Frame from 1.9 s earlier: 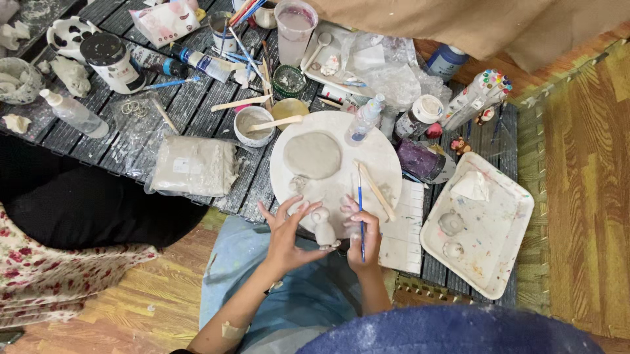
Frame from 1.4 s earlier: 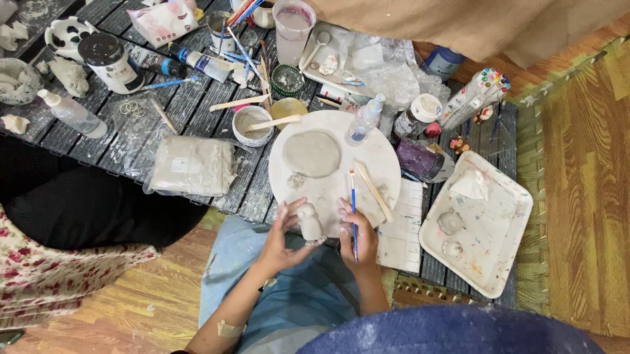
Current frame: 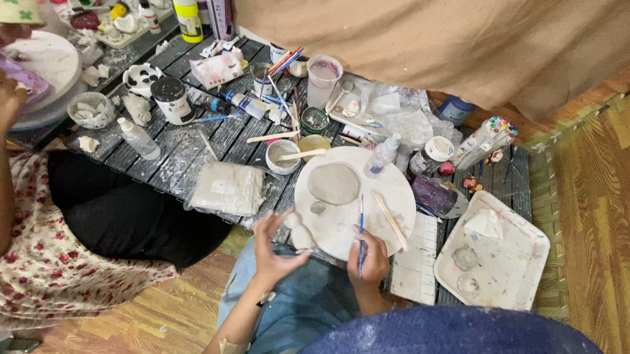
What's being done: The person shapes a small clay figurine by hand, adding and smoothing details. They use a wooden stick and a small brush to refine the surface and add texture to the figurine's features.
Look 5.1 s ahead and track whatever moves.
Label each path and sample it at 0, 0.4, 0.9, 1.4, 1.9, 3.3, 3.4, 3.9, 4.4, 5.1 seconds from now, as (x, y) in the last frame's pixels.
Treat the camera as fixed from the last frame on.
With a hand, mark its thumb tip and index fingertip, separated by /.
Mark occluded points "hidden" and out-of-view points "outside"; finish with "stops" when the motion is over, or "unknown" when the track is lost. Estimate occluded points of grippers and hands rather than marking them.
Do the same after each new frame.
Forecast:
small grey clay figurine: (299, 233) (341, 235) (342, 236) (340, 237) (343, 236) (340, 237) (340, 237) (341, 238) (339, 235) (336, 235)
small blue paintbrush: (360, 234) (374, 228) (370, 228) (369, 230) (375, 229) (384, 234) (387, 232) (375, 264) (388, 253) (386, 254)
left hand: (311, 251)/(273, 209) (348, 255)/(325, 203) (333, 230)/(338, 212) (335, 234)/(338, 213) (339, 263)/(331, 209) (335, 254)/(339, 220) (336, 255)/(338, 219) (338, 257)/(340, 218) (338, 256)/(337, 214) (337, 255)/(335, 215)
right hand: (358, 235)/(360, 228) (372, 238)/(373, 227) (370, 239)/(370, 228) (369, 242)/(368, 231) (372, 240)/(375, 234) (384, 228)/(380, 230) (390, 226)/(385, 228) (367, 255)/(370, 255) (385, 247)/(382, 248) (380, 246)/(378, 246)

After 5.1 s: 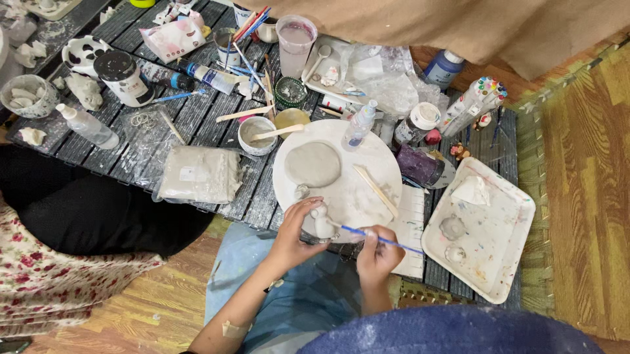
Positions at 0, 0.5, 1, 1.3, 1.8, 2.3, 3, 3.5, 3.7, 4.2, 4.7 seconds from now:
small grey clay figurine: (323, 222) (327, 224) (324, 221) (314, 225) (335, 202) (337, 195) stops
small blue paintbrush: (377, 238) (349, 248) (359, 212) (356, 213) (342, 180) (347, 185) (343, 182) (340, 173) stops
left hand: (326, 242)/(320, 201) (333, 244)/(315, 198) (331, 239)/(311, 193) (322, 243)/(305, 201) (343, 225)/(324, 177) (344, 217)/(321, 164) (344, 219)/(315, 170) (325, 197)/(329, 171) (328, 201)/(332, 180) (338, 205)/(337, 178) (335, 201)/(335, 178)
right hand: (371, 230)/(368, 229) (337, 237)/(345, 239) (362, 216)/(359, 206) (367, 218)/(355, 200) (351, 198)/(336, 179) (355, 191)/(341, 175) (348, 198)/(343, 175) (354, 195)/(347, 178) (351, 195)/(340, 182) (351, 193)/(344, 176) (349, 192)/(344, 175)

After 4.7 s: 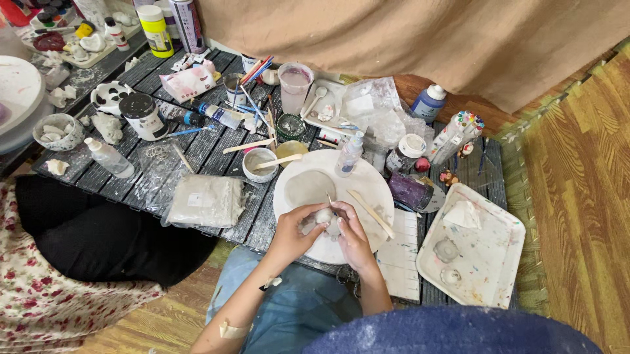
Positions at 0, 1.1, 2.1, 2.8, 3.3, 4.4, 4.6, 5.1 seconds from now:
small grey clay figurine: (329, 221) (326, 224) (329, 232) (328, 229) (330, 232) (326, 227) (337, 223) (344, 228)
left hand: (325, 226)/(325, 204) (319, 215)/(320, 209) (320, 240)/(329, 214) (318, 228)/(321, 216) (315, 233)/(326, 217) (322, 233)/(314, 203) (319, 231)/(314, 204) (327, 235)/(337, 208)
right hand: (339, 219)/(334, 204) (334, 223)/(331, 204) (340, 223)/(329, 220) (338, 223)/(328, 222) (339, 223)/(328, 222) (336, 224)/(327, 220) (349, 216)/(337, 213) (354, 216)/(344, 209)

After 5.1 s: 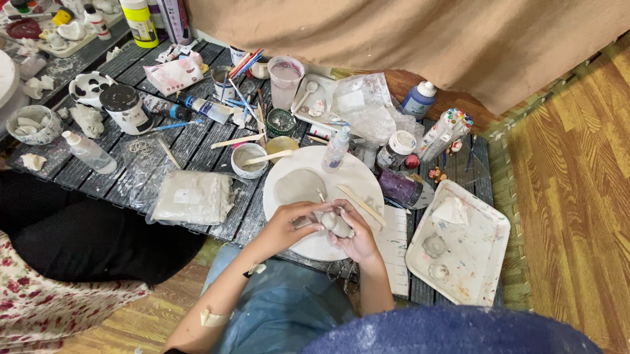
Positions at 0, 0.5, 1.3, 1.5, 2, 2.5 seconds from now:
small grey clay figurine: (337, 224) (327, 224) (315, 229) (308, 230) (315, 235) (315, 235)
small blue paintbrush: (322, 198) (323, 201) (326, 206) (327, 208) (342, 220) (351, 202)
left hand: (320, 231)/(330, 204) (305, 246)/(303, 217) (314, 265)/(302, 210) (315, 252)/(295, 201) (304, 248)/(297, 211) (291, 226)/(286, 209)
right hand: (346, 212)/(336, 205) (334, 225)/(327, 211) (325, 240)/(329, 216) (321, 238)/(323, 216) (334, 215)/(335, 206) (348, 206)/(352, 198)

